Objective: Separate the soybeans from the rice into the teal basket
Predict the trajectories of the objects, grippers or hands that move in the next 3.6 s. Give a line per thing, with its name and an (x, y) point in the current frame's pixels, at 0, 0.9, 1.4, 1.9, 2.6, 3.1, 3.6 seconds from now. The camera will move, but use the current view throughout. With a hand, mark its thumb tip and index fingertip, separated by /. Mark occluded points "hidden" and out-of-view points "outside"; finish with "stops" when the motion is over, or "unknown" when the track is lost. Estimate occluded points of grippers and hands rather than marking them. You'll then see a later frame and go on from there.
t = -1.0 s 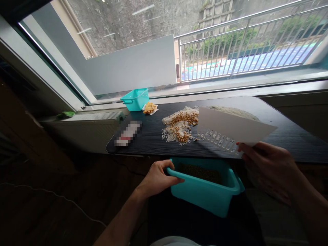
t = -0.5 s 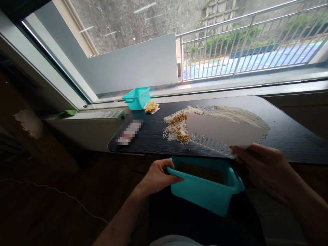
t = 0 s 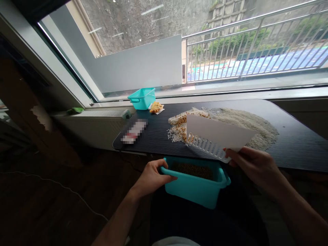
teal plastic basket with dark beans: (195, 180) (206, 183) (207, 183) (206, 182) (196, 177) (196, 177) (177, 173)
white slotted plastic divider: (216, 137) (231, 129) (230, 133) (227, 134) (223, 138) (235, 146) hidden
left hand: (177, 177)/(165, 173) (187, 178)/(174, 173) (188, 177)/(174, 173) (187, 177)/(174, 172) (180, 173)/(167, 169) (180, 173)/(167, 170) (162, 170)/(151, 168)
right hand: (223, 149)/(226, 156) (237, 144)/(238, 148) (237, 146)/(240, 153) (234, 147)/(239, 155) (232, 152)/(234, 155) (248, 164)/(248, 166) unknown

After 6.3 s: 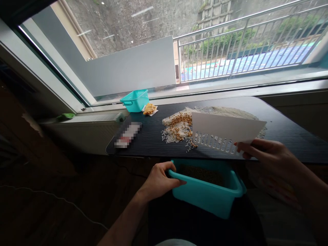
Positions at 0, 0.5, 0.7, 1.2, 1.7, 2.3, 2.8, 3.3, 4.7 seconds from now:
teal plastic basket with dark beans: (205, 187) (207, 188) (210, 188) (210, 188) (212, 186) (207, 183) (197, 181) (201, 188) (199, 188)
white slotted plastic divider: (224, 132) (228, 132) (221, 132) (217, 135) (259, 136) (226, 141) (233, 145) hidden (252, 139)
left hand: (185, 182)/(172, 177) (186, 182)/(173, 178) (187, 182)/(174, 178) (188, 182)/(174, 177) (191, 181)/(177, 177) (181, 189)/(174, 186) (172, 187)/(166, 184) (176, 195)/(173, 193) (173, 196)/(174, 195)
right hand: (236, 142)/(236, 149) (240, 146)/(239, 150) (234, 143)/(233, 148) (233, 143)/(231, 149) (270, 152)/(271, 155) (240, 149)/(235, 153) (242, 152)/(244, 158) unknown

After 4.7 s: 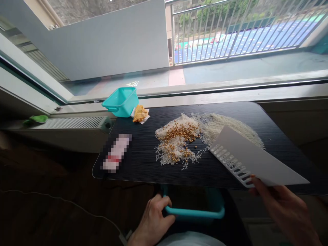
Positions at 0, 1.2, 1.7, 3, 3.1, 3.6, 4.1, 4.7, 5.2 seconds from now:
teal plastic basket with dark beans: (194, 205) (196, 212) (195, 212) (194, 210) (194, 209) (192, 206) (193, 209) (195, 211) (192, 210)
white slotted plastic divider: (250, 159) (214, 152) (217, 160) (229, 169) (231, 169) (228, 172) (221, 173) (223, 168) (225, 159)
left hand: (169, 215)/(170, 214) (166, 222)/(159, 218) (165, 221)/(159, 218) (168, 220)/(160, 218) (168, 218)/(161, 217) (169, 214)/(162, 215) (169, 216)/(161, 217) (168, 221)/(161, 221) (167, 222)/(159, 221)
right hand: (250, 179)/(252, 180) (218, 170)/(220, 172) (222, 179)/(222, 178) (239, 189)/(237, 185) (240, 190)/(238, 186) (239, 195)/(235, 191) (235, 192)/(230, 187) (231, 187)/(227, 185) (231, 183)/(229, 178)

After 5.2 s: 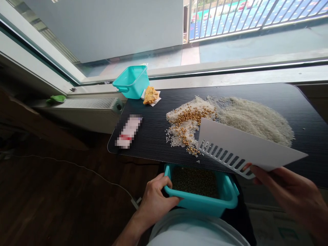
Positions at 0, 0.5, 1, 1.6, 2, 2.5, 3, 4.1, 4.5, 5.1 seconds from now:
teal plastic basket with dark beans: (200, 190) (201, 190) (201, 190) (196, 187) (194, 186) (183, 181) (187, 183) (183, 182) (197, 188) (197, 188)
white slotted plastic divider: (242, 147) (238, 150) (232, 146) (226, 144) (220, 146) (192, 148) (219, 146) (189, 156) (230, 149) (231, 152)
left hand: (175, 197)/(167, 195) (175, 196)/(168, 195) (174, 196)/(168, 194) (171, 194)/(165, 193) (170, 193)/(163, 192) (162, 188)/(156, 188) (165, 189)/(158, 189) (161, 191)/(155, 191) (171, 196)/(164, 194) (172, 195)/(164, 194)
right hand: (247, 171)/(244, 167) (245, 169)/(242, 167) (239, 164)/(236, 164) (233, 162)/(230, 162) (228, 161)/(226, 162) (201, 157)/(199, 160) (228, 165)/(226, 164) (201, 162)/(198, 164) (235, 171)/(232, 167) (235, 175)/(231, 170)

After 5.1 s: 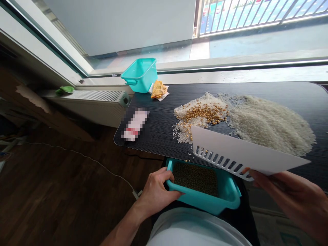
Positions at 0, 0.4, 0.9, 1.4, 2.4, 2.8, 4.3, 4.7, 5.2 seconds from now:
teal plastic basket with dark beans: (202, 186) (203, 185) (207, 189) (213, 190) (215, 191) (212, 191) (208, 187) stops
white slotted plastic divider: (242, 152) (220, 154) (222, 158) (261, 156) (251, 146) (245, 143) (232, 160) (226, 150) (262, 143)
left hand: (176, 190)/(169, 189) (176, 191)/(169, 188) (181, 190)/(174, 187) (184, 190)/(178, 187) (185, 193)/(178, 189) (182, 193)/(176, 189) (181, 190)/(173, 187) (180, 189)/(173, 187) (181, 187)/(173, 186)
right hand: (246, 176)/(240, 171) (231, 172)/(226, 172) (232, 176)/(226, 177) (263, 178)/(260, 174) (256, 166)/(251, 166) (251, 162)/(245, 162) (248, 175)/(240, 173) (233, 169)/(229, 169) (262, 163)/(262, 166)

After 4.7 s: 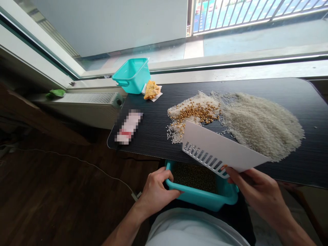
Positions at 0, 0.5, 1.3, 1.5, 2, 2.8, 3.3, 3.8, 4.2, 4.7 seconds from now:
teal plastic basket with dark beans: (201, 185) (201, 185) (202, 187) (201, 187) (203, 188) (202, 187) (203, 186) (200, 185) (199, 183) (191, 181)
white slotted plastic divider: (219, 149) (254, 140) (266, 131) (261, 129) (243, 127) (221, 136) (226, 146) (227, 149) (233, 146) (210, 146)
left hand: (176, 190)/(168, 188) (176, 188)/(169, 187) (175, 188)/(169, 186) (175, 188)/(170, 186) (175, 189)/(169, 187) (174, 190)/(169, 187) (176, 190)/(169, 187) (174, 189)/(167, 187) (173, 189)/(166, 187) (168, 185)/(160, 184)
right hand: (226, 167)/(223, 168) (254, 160)/(254, 162) (262, 150)/(261, 154) (255, 148)/(256, 153) (242, 146)/(243, 149) (225, 153)/(224, 159) (231, 166)/(230, 166) (238, 170)/(234, 168) (237, 168)/(235, 167) (217, 162)/(215, 164)

